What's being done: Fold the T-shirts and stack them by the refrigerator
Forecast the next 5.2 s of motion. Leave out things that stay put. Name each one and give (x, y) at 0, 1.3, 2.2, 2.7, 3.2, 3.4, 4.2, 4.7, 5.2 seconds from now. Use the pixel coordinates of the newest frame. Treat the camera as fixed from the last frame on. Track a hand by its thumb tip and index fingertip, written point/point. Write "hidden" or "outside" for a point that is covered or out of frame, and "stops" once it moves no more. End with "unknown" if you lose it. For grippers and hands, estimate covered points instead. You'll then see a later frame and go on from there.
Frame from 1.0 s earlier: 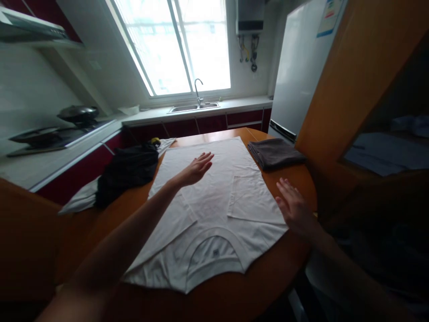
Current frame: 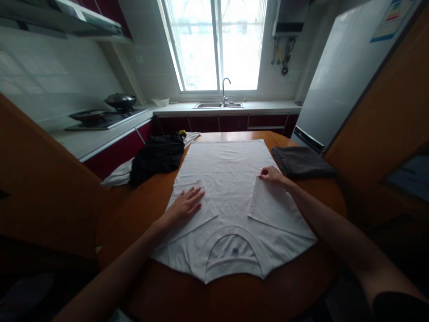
left hand: (201, 204)/(205, 193) (200, 203)/(204, 192) (205, 212)/(208, 196) (203, 222)/(211, 204) (206, 241)/(218, 220) (204, 231)/(212, 220) (195, 211)/(200, 207) (203, 199)/(200, 186) (170, 185)/(174, 182)
right hand: (260, 177)/(261, 178) (277, 185)/(278, 176) (272, 192)/(271, 181) (257, 210)/(253, 192) (250, 225)/(244, 207) (250, 226)/(244, 208) (250, 226)/(244, 208) (253, 217)/(247, 200) (253, 220)/(248, 201)

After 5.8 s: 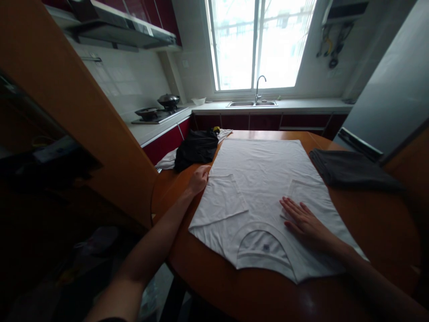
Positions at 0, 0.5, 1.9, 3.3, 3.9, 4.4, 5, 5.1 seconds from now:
left hand: (208, 172)/(213, 168) (225, 190)/(226, 178) (219, 198)/(218, 185) (188, 240)/(195, 219) (186, 244)/(195, 223) (184, 244)/(190, 222) (186, 239)/(196, 228) (186, 235)/(197, 229)
right hand: (284, 221)/(279, 202) (290, 215)/(284, 199) (317, 200)/(316, 189) (347, 260)/(339, 230) (354, 274)/(347, 242) (360, 279)/(355, 248) (357, 274)/(345, 249) (359, 271)/(345, 253)

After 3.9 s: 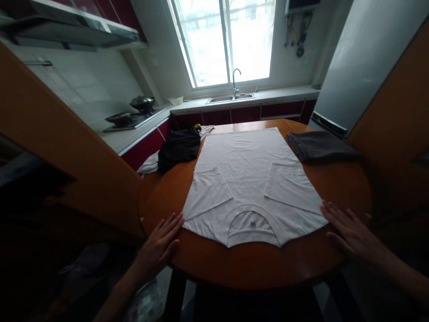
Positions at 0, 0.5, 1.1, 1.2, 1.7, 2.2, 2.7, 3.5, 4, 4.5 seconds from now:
white T-shirt: (247, 177) (247, 177) (247, 177) (245, 180) (245, 176) (243, 176) (243, 164) (245, 159) (243, 155) (244, 154)
left hand: (179, 239)/(184, 218) (176, 239)/(179, 218) (177, 234)/(186, 222) (176, 231)/(186, 222) (176, 225)/(185, 224) (181, 200)/(182, 202) (194, 179)/(194, 181) (191, 168)/(189, 169) (200, 154)/(198, 155) (202, 153)/(201, 153)
right hand: (325, 232)/(319, 207) (330, 235)/(324, 210) (327, 230)/(316, 213) (328, 227)/(317, 215) (330, 222)/(321, 221) (322, 193)/(319, 193) (299, 174)/(299, 177) (300, 159)/(302, 161) (288, 146)/(288, 147) (286, 146)/(286, 146)

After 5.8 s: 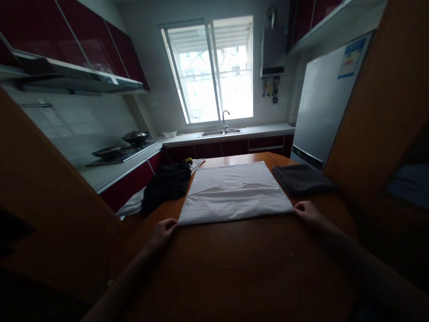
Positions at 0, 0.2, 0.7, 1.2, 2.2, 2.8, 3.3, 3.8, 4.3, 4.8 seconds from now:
white T-shirt: (233, 191) (233, 201) (239, 227) stops
left hand: (182, 225)/(180, 227) (173, 246)/(172, 249) (150, 275)/(150, 276) (180, 232)/(176, 236) (193, 223)/(195, 215) (237, 249)/(241, 224) (218, 241)/(220, 222) (198, 245)/(199, 228) (206, 264)/(208, 240) unknown
right hand: (292, 211)/(294, 213) (302, 226)/(305, 230) (326, 246)/(325, 246) (294, 216)/(297, 219) (279, 210)/(278, 204) (243, 246)/(239, 223) (267, 229)/(265, 211) (288, 225)/(286, 212) (285, 249)/(281, 228) (252, 236)/(252, 218)

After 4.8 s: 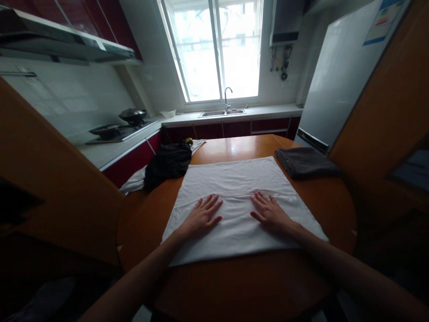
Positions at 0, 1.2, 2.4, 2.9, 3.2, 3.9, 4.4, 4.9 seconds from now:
right hand: (251, 213)/(251, 197) (266, 207)/(261, 194) (270, 207)/(270, 193) (285, 216)/(278, 204) (289, 226)/(283, 211) (297, 222)/(292, 204) (319, 249)/(308, 232) (327, 242)/(315, 239)

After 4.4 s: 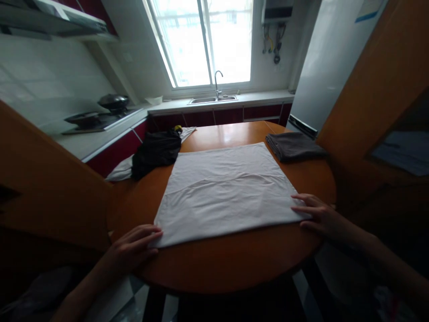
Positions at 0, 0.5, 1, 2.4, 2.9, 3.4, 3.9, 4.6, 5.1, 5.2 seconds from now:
white T-shirt: (227, 186) (226, 187) (226, 199) (226, 186) (226, 190) (223, 175) (219, 149) (219, 184) (214, 141) (211, 134)
left hand: (153, 249)/(161, 237) (146, 245)/(159, 240) (127, 260)/(141, 256) (172, 172)/(172, 176) (176, 175)/(173, 176) (165, 162)/(160, 163) (131, 143)/(121, 143) (160, 167)/(159, 166) (148, 138)/(151, 135) (144, 141)/(147, 138)
right hand: (300, 221)/(291, 208) (307, 215)/(296, 213) (321, 217)/(314, 215) (267, 153)/(267, 155) (263, 159)/(265, 160) (266, 145)/(270, 146) (287, 125)/(292, 122) (262, 151)/(265, 151) (264, 121)/(263, 117) (269, 123)/(267, 121)

